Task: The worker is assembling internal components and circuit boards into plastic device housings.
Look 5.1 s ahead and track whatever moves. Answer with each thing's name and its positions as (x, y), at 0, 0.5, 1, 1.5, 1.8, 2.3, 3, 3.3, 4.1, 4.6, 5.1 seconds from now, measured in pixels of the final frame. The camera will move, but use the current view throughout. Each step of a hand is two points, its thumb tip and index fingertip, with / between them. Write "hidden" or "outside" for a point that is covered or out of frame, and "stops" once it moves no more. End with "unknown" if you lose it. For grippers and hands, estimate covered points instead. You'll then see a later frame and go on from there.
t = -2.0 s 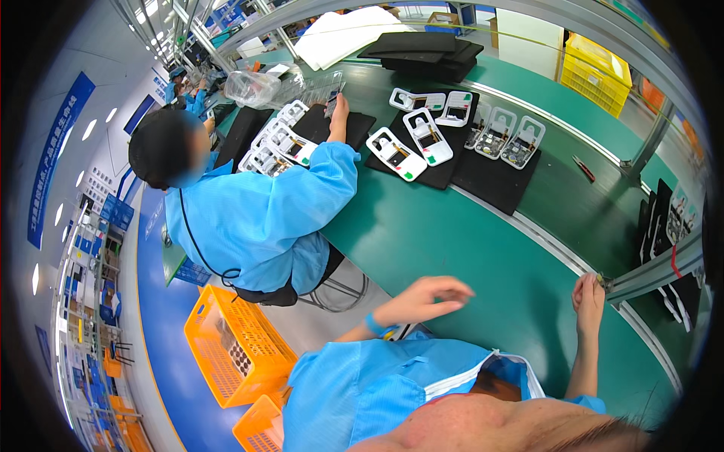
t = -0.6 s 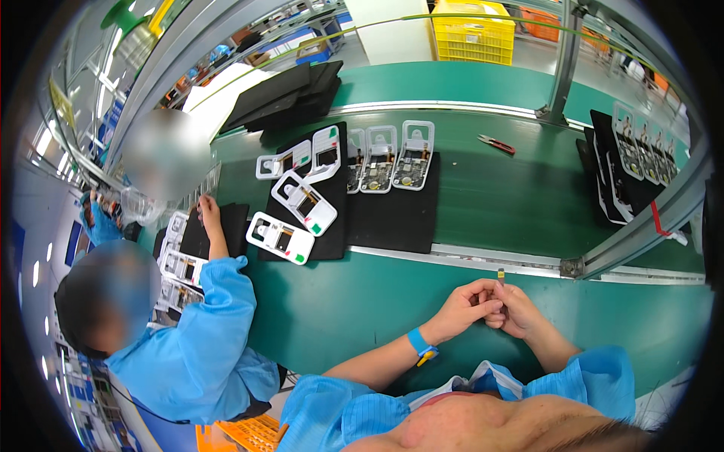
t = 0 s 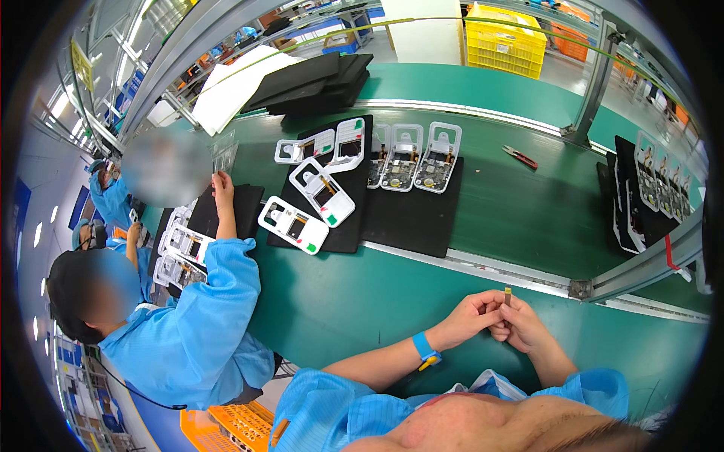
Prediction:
metal tweezers with yellow tape: (508, 299) (510, 295) (514, 289) (509, 288) (507, 289) (507, 290) (507, 289) (507, 290) (509, 289) (501, 289) (487, 291)
left hand: (506, 309)/(512, 307) (507, 312)/(518, 303) (511, 299)/(516, 305) (505, 291)/(514, 301) (503, 295)/(519, 301) (500, 295)/(515, 298) (502, 294)/(516, 297) (502, 295)/(515, 297) (504, 294)/(511, 299) (501, 298)/(500, 302) (490, 298)/(503, 299)
right hand: (503, 306)/(493, 311) (507, 305)/(495, 307) (522, 293)/(502, 300) (507, 303)/(496, 316) (511, 305)/(494, 320) (504, 310)/(490, 322) (510, 302)/(492, 319) (509, 303)/(492, 320) (509, 302)/(493, 321) (505, 303)/(491, 315) (494, 298)/(477, 315)

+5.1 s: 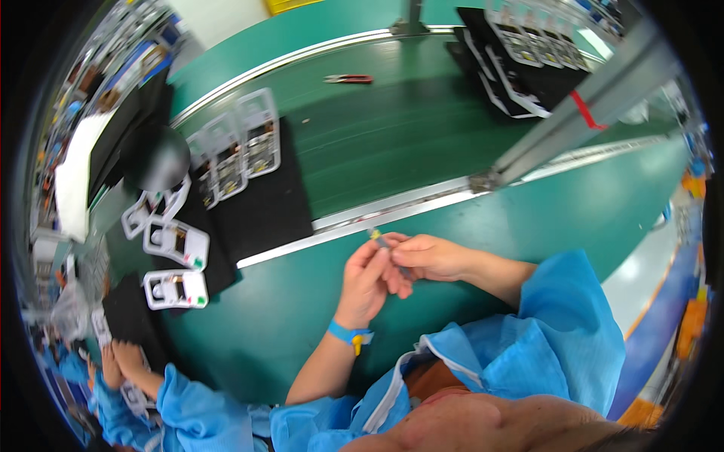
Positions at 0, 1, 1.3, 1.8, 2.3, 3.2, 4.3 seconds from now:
metal tweezers with yellow tape: (385, 244) (393, 248) (395, 249) (398, 250) (409, 241) stops
left hand: (390, 252)/(408, 244) (396, 251)/(404, 248) (395, 250)/(404, 248) (385, 242)/(406, 241) (393, 235)/(413, 234) (399, 237)/(419, 241) (406, 242)/(419, 240)
right hand: (397, 247)/(389, 272) (405, 256)/(396, 279) (407, 254)/(397, 280) (407, 248)/(400, 278) (420, 229)/(402, 244) (419, 234)/(409, 261) (422, 232)/(413, 265)

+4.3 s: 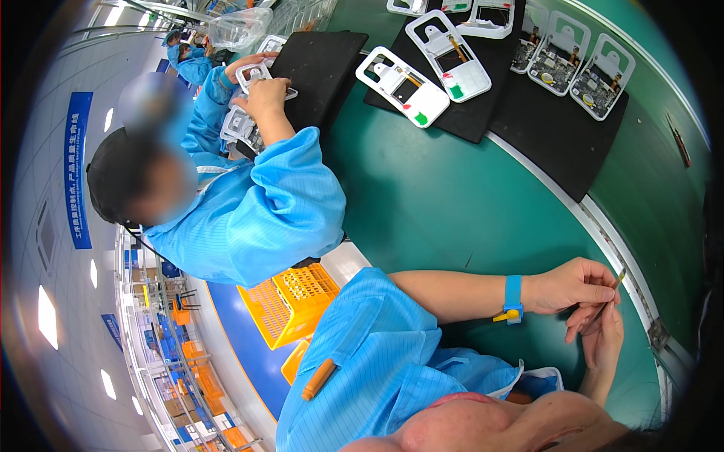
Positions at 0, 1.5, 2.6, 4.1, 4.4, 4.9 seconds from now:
metal tweezers with yellow tape: (611, 294) (610, 288) (649, 280) (650, 368) hidden hidden
left hand: (609, 293)/(613, 304) (610, 285)/(616, 296) (612, 262)/(623, 254) (472, 329)/(484, 322) (501, 275)/(510, 271) (512, 335)/(519, 333)
right hand: (617, 299)/(584, 308) (614, 294)/(593, 307) (641, 291)/(631, 269) (641, 364)/(636, 355) unknown

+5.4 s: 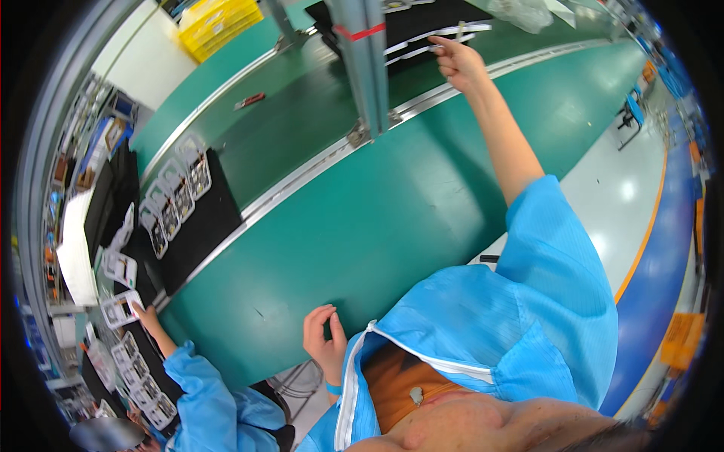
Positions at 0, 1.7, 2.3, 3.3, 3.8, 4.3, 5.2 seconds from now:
metal tweezers with yellow tape: (459, 35) hidden (462, 62) (459, 63) (487, 41) (483, 36) hidden
left hand: (331, 315)/(330, 310) (341, 328)/(340, 321) (316, 330)/(315, 324) (317, 317)/(317, 311) (320, 316)/(321, 310) (332, 311)/(330, 304) (340, 306)/(335, 302)
right hand: (439, 38)/(429, 39) (437, 46)/(428, 49) (440, 64)/(431, 68) (446, 56)/(433, 58) (459, 36)/(475, 32) (460, 39)/(475, 29) (480, 27)/(485, 37)

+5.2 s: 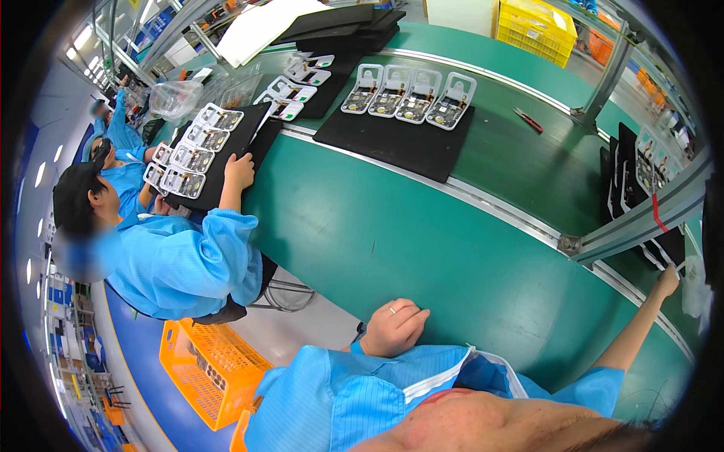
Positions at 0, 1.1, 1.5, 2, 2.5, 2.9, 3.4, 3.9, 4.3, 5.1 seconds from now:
metal tweezers with yellow tape: hidden (509, 262) (490, 270) (483, 261) (577, 241) (561, 238) (436, 170) (343, 163) hidden hidden
black foam tray with four white housings: (221, 158) (221, 158) (221, 158) (221, 158) (221, 158) (221, 158) (221, 158) (251, 204) (259, 204) (341, 266)
black foam tray with white housings: (267, 136) (267, 136) (267, 136) (267, 136) (267, 136) (267, 136) (267, 136) (305, 208) (318, 214) (403, 302)
left hand: (422, 317)/(427, 312) (424, 329)/(428, 320) (420, 330)/(432, 317) (420, 328)/(427, 317) (435, 317)/(443, 312) (424, 304)/(427, 298) (304, 310)/(309, 302) (253, 233)/(278, 226) (261, 229)/(292, 225) (319, 296)/(366, 305)
right hand: (672, 264)/(667, 273) (506, 269)/(512, 256) (492, 272)/(494, 261) (491, 269)/(494, 261) (568, 229)/(567, 228) (545, 231)/(539, 237) (422, 168)/(413, 185) (338, 169)/(335, 179) (335, 178)/(343, 184) (419, 252)/(414, 251)

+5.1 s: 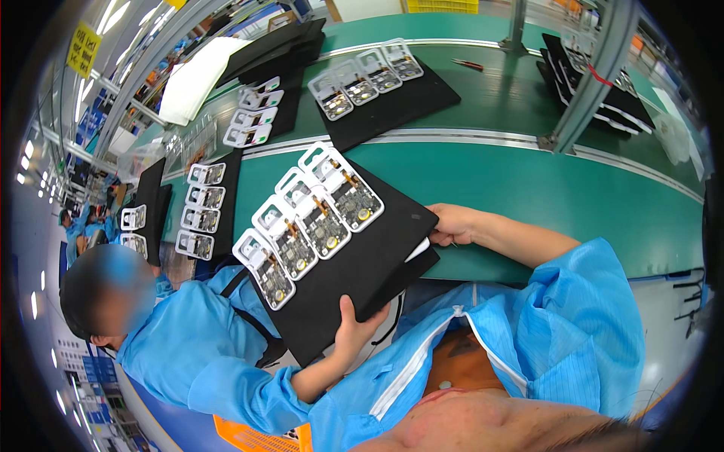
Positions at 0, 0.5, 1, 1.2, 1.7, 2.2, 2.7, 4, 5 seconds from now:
metal tweezers with yellow tape: hidden hidden hidden hidden (607, 248) (585, 186) (578, 176) (576, 174) hidden
black foam tray with four white housings: (337, 254) (365, 256) (459, 261) (440, 271) (414, 274) (395, 305) (438, 286) (407, 256) (381, 207)
black foam tray with white housings: (409, 271) (473, 313) (545, 330) (519, 334) (450, 344) stops
left hand: (334, 300)/(381, 293) (336, 345)/(351, 341) (327, 306)/(336, 305) (326, 291)/(332, 287) (336, 254)/(344, 240) (332, 268)/(350, 269) (336, 252)/(347, 237) (364, 265)/(362, 234) (358, 227)/(356, 208)
right hand: (411, 223)/(406, 225) (488, 255)/(477, 247) (570, 255)/(565, 257) (567, 254)/(563, 259) (593, 260)/(589, 258) (577, 194)/(573, 206) (555, 187)/(556, 188) (560, 184)/(558, 172) (570, 204)/(554, 215)

